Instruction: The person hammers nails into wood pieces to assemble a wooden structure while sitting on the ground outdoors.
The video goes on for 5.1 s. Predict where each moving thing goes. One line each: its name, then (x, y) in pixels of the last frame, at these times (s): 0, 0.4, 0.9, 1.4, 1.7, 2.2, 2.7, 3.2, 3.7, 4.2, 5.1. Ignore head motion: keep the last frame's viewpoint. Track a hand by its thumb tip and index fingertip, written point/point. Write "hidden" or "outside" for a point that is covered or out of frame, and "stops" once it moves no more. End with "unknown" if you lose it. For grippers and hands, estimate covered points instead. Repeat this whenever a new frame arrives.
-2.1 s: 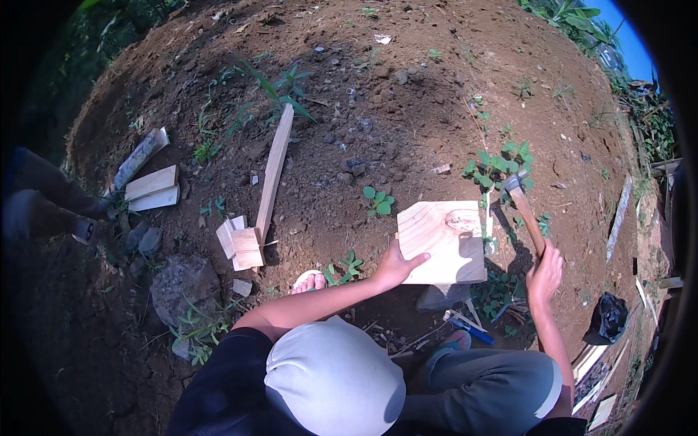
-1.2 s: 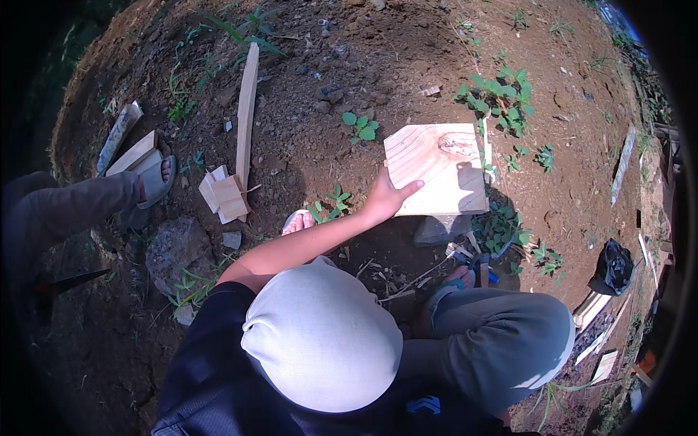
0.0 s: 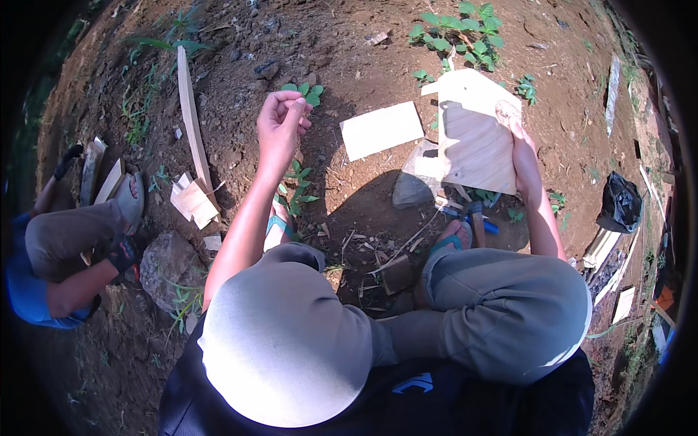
wooden assembly with slotted side: (478, 133) (427, 145) (422, 148) (483, 147) (461, 156) (452, 164) (448, 164) (466, 170) (476, 181) (442, 157) (419, 200)
narrow pale wooden plank: hidden hidden hidden (436, 115) (410, 123) (398, 130) (399, 131) (408, 136) (420, 139) (385, 125) (391, 153)
left hand: (299, 99)/(300, 96) (368, 127)/(373, 131) (386, 140)/(382, 139) (392, 142)/(376, 93) (416, 154)/(405, 114) (411, 148)/(404, 117) (403, 152)/(399, 121) (406, 163)/(405, 129) (407, 172)/(407, 140) (389, 146)/(385, 123) (394, 163)/(389, 138)
right hand: (512, 118)/(497, 116) (469, 123)/(461, 125) (459, 124)/(457, 130) (477, 132)/(458, 144) (450, 150)/(433, 160) (415, 161)/(403, 170) (412, 168)/(403, 177) (425, 174)/(417, 183) (440, 190)/(433, 198) (417, 169)/(413, 177) (470, 209)/(476, 211)

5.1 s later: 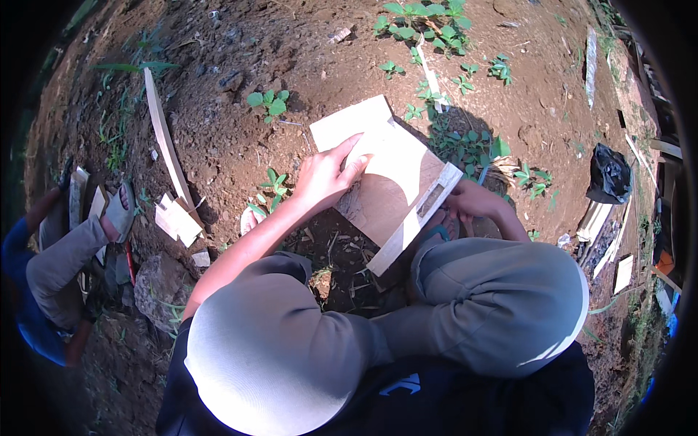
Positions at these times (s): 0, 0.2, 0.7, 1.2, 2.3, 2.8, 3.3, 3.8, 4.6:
claw hammer with wooden handle: (462, 214) (462, 214) (457, 212) (507, 183) (439, 139) (456, 150) (443, 239) (447, 187) (439, 150)
wooden assembly with slotted side: (395, 194) (391, 198) (393, 202) (386, 201) (372, 217) (387, 191) (386, 149) (359, 185) (360, 178)
narrow pale wooden plank: (360, 150) (364, 153) (363, 161) (361, 156) (388, 162) hidden hidden hidden (395, 186)
left hand: (364, 161)/(356, 135) (366, 173)/(358, 146) (355, 181)/(360, 154) (357, 175)/(358, 153) (374, 176)/(379, 150) (381, 194)/(389, 180) (286, 126)/(294, 118) (340, 126)/(319, 125) (412, 140)/(384, 129)
right hand: (451, 194)/(458, 195) (478, 192)/(486, 193) (450, 231)/(460, 226) (485, 201)/(498, 198) (418, 154)/(420, 132) (424, 181)/(426, 179) (430, 186)/(426, 177) (415, 191)/(413, 183) (402, 166)/(414, 149)

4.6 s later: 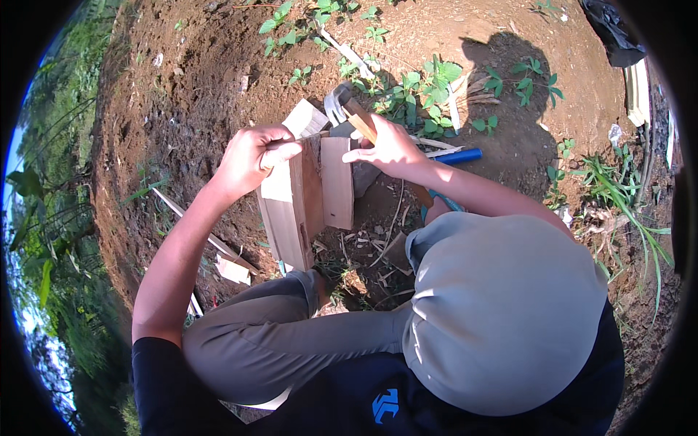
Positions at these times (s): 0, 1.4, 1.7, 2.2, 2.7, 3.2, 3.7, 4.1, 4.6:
claw hammer with wooden handle: (363, 124) (366, 87) (414, 138) (362, 190) (362, 188) (367, 187) stops
wooden assembly with slotted side: (297, 196) (313, 143) (305, 150) (309, 144) (309, 144) (308, 147) (305, 149) (300, 148) (297, 142)
narrow pale wooden plank: (337, 183) (346, 156) (338, 159) (338, 164) (342, 154) (341, 151) (342, 152) (338, 150) (340, 146)
left hand: (302, 147)/(286, 150) (297, 170)/(297, 141) (287, 178)/(296, 158) (293, 147)/(303, 138) (289, 145)/(301, 134) (288, 149)/(302, 137) (287, 149)/(301, 136) (279, 148)/(299, 140) (277, 141)/(298, 135)
right hand: (343, 159)/(360, 131) (360, 97)/(372, 83) (414, 151)/(416, 131) (395, 188)/(391, 169) (397, 188)/(388, 163) (398, 191)/(389, 171) (395, 195)/(386, 174) (394, 193)/(391, 178) (397, 195)/(397, 182)

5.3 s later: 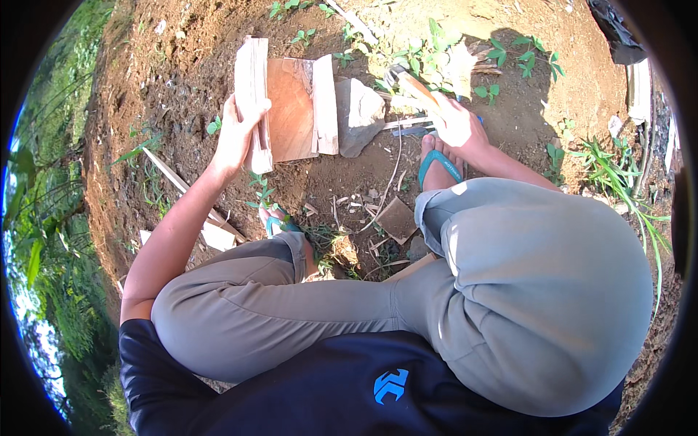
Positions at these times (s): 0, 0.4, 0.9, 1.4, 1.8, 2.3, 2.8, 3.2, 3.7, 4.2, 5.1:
claw hammer with wooden handle: (418, 90) (370, 110) stops
wooden assembly with slotted side: (279, 107) (278, 110) (289, 110) (284, 116) (281, 125) (280, 117) (288, 109) (294, 106) (295, 104) (291, 110) (291, 110)
narrow pale wooden plank: (325, 105) (322, 106) (336, 108) (330, 110) (327, 111) (326, 113) (335, 110) stops
left hand: (263, 103)/(244, 91) (270, 109)/(246, 94) (285, 121)/(250, 96) (287, 129)/(248, 104) (284, 140)/(245, 115) (288, 129)/(251, 110) (291, 128)/(253, 100) (299, 134)/(257, 100) (298, 132)/(259, 98) (299, 136)/(260, 103) (300, 142)/(256, 101)
right hand: (435, 114)/(434, 94) (327, 98)/(342, 84) (329, 95)/(332, 84) (324, 98)/(335, 85) (322, 103)/(331, 90) (317, 104)/(329, 90) (329, 94)/(345, 86) (335, 97)/(351, 87) (338, 68)/(342, 68) stops

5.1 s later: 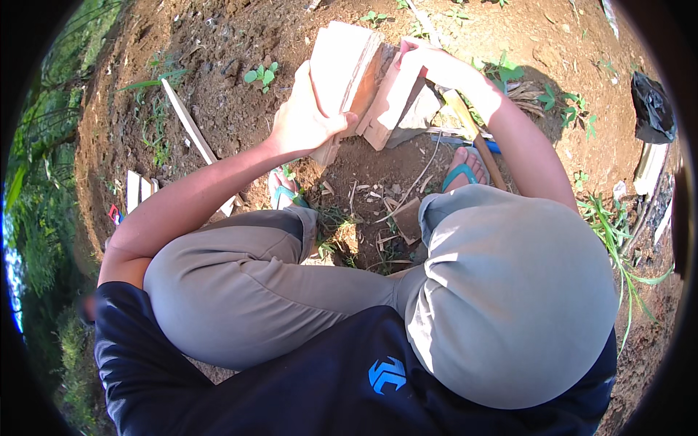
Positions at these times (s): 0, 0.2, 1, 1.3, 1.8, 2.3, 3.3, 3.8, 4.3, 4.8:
wooden assembly with slotted side: (349, 83) (351, 81) (339, 87) (338, 85) (338, 87) (332, 87) (329, 87) (335, 87) (333, 87) (329, 86)
narrow pale wooden plank: (390, 98) (393, 97) (382, 100) (383, 98) (382, 100) (391, 103) (430, 81) (454, 30) (444, 37) (441, 37)
left hand: (354, 117)/(317, 62) (353, 114)/(318, 57) (335, 108)/(305, 59) (332, 106)/(306, 58) (331, 110)/(302, 60) (330, 98)/(301, 61) (318, 99)/(300, 67) (318, 99)/(301, 65) (320, 98)/(300, 64) (314, 96)/(302, 67)
right hand: (403, 61)/(408, 60) (404, 60)/(409, 60) (386, 85)/(380, 68) (386, 101)/(379, 71) (386, 80)/(383, 69) (396, 72)/(374, 55) (470, 68)/(473, 31) (489, 52)/(502, 34) (484, 55)/(493, 35) (443, 18)/outside

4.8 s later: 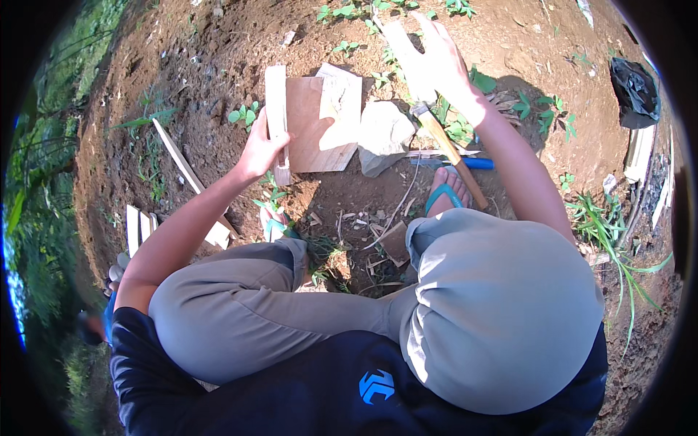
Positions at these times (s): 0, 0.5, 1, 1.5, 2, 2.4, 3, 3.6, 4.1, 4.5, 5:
wooden assembly with slotted side: (305, 123) (301, 126) (292, 126) (200, 178) (220, 197) (217, 193) (230, 150) (312, 130) stops
narrow pale wooden plank: (408, 60) (402, 47) stops
small square brown wood piece: (396, 244) (396, 244) (396, 244) (396, 244) (401, 246) (385, 186) (399, 108) (357, 114) (335, 113) (345, 114) (408, 104)
left hand: (292, 135)/(279, 107) (292, 137)/(277, 110) (276, 139)/(263, 114) (189, 202)/(184, 198) (211, 220)/(206, 217) (208, 218)/(203, 217) (215, 175)/(213, 174) (294, 132)/(294, 137) (292, 120)/(301, 133) (291, 118)/(299, 127) (285, 123)/(296, 131)
right hand: (403, 43)/(406, 15) (424, 112)/(424, 101) (424, 125)/(422, 119) (399, 225)/(387, 224) (409, 248)/(399, 232) (398, 190)/(388, 176) (408, 114)/(405, 76) (370, 122)/(358, 95) (355, 121)/(330, 105) (362, 121)/(350, 103) (421, 99)/(427, 85)

